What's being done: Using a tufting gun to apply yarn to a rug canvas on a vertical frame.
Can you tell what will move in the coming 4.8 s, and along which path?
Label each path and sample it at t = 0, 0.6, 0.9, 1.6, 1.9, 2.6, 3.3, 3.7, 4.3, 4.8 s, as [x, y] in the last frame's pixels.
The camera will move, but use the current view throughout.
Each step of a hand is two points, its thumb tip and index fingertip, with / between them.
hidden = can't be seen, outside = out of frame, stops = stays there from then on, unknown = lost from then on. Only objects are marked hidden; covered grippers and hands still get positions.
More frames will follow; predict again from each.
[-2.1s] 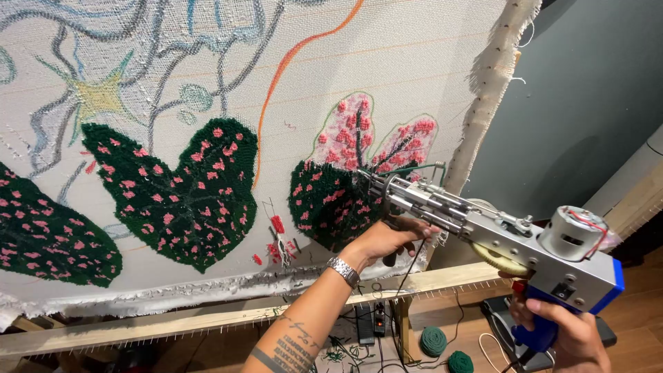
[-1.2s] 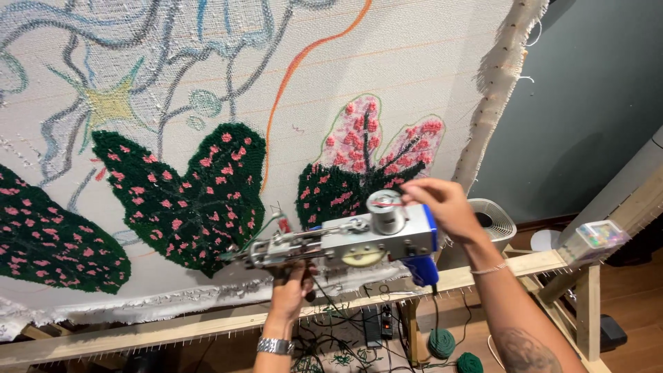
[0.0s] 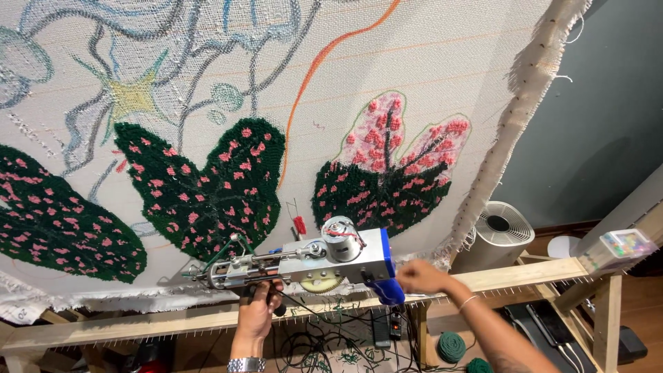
silver and blue tufting gun: [309, 264] [290, 275] [298, 277] [389, 280] [408, 275] [412, 289] [417, 289] [418, 291] [414, 285] [416, 286]
small metal scissors: hidden hidden hidden [453, 188] [421, 197] [412, 202] [408, 210] stops
left hand: [265, 280]/[272, 277] [248, 292]/[255, 286] [247, 289]/[252, 285] [335, 242]/[332, 216] [355, 232]/[347, 193] [359, 244]/[350, 197] [371, 233]/[360, 189] [372, 233]/[360, 190] [366, 234]/[364, 215] [365, 238]/[361, 213]
right hand: [395, 278]/[401, 288] [413, 306]/[410, 298] [413, 301]/[413, 298] [434, 188]/[428, 185] [401, 194]/[398, 185] [389, 192]/[387, 183] [382, 196]/[381, 187] [385, 196]/[383, 188] [380, 195]/[381, 187] [380, 193]/[379, 186]

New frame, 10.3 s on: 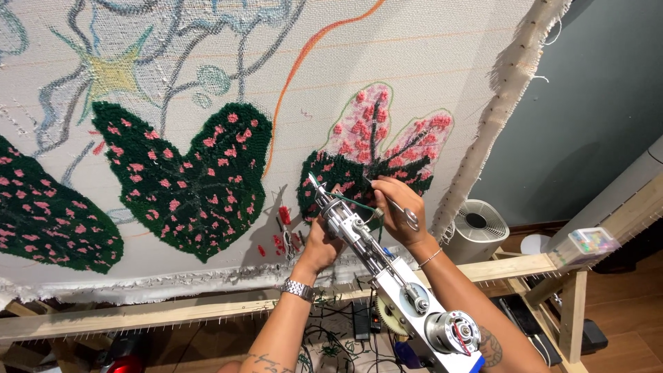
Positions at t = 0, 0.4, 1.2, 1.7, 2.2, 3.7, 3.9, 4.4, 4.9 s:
small metal scissors: [398, 206] [396, 206] [387, 205] [401, 203] [396, 202] [388, 203] [383, 207] [399, 205] [389, 202]
left hand: [353, 238]/[343, 210] [355, 237]/[348, 210] [354, 237]/[349, 210] [353, 245]/[350, 235] [342, 243]/[334, 231] [337, 239]/[328, 230] [337, 241]/[326, 230] [340, 241]/[333, 235] [337, 246]/[330, 237]
right hand: [377, 191]/[376, 183] [373, 188]/[372, 182] [367, 189]/[367, 178] [379, 189]/[377, 182] [374, 187]/[373, 180] [368, 184]/[367, 177] [364, 187]/[364, 177] [377, 189]/[375, 183] [369, 185]/[369, 179]

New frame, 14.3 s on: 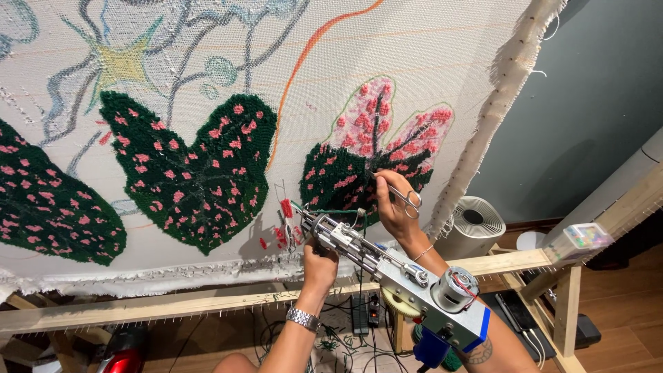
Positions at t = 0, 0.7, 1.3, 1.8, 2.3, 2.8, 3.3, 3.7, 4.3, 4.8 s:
silver and blue tufting gun: [404, 276] [404, 275] [403, 275] [403, 275] [403, 276] [402, 274] [403, 273] [387, 259] [325, 242] [319, 235]
left hand: [336, 251]/[326, 240] [337, 252]/[329, 243] [336, 249]/[326, 238] [335, 248]/[325, 236] [335, 249]/[326, 238] [335, 248]/[330, 236] [335, 249]/[328, 237] [320, 247]/[320, 239] [266, 247]/[262, 245] [261, 241]/[256, 237]
right hand: [380, 180]/[379, 174] [381, 179]/[380, 174] [376, 177]/[375, 173] [378, 176]/[378, 171] [382, 180]/[380, 172] [375, 179]/[375, 174] [381, 179]/[379, 174] [394, 240]/[388, 237] [406, 288]/[403, 284] [413, 277]/[408, 275]

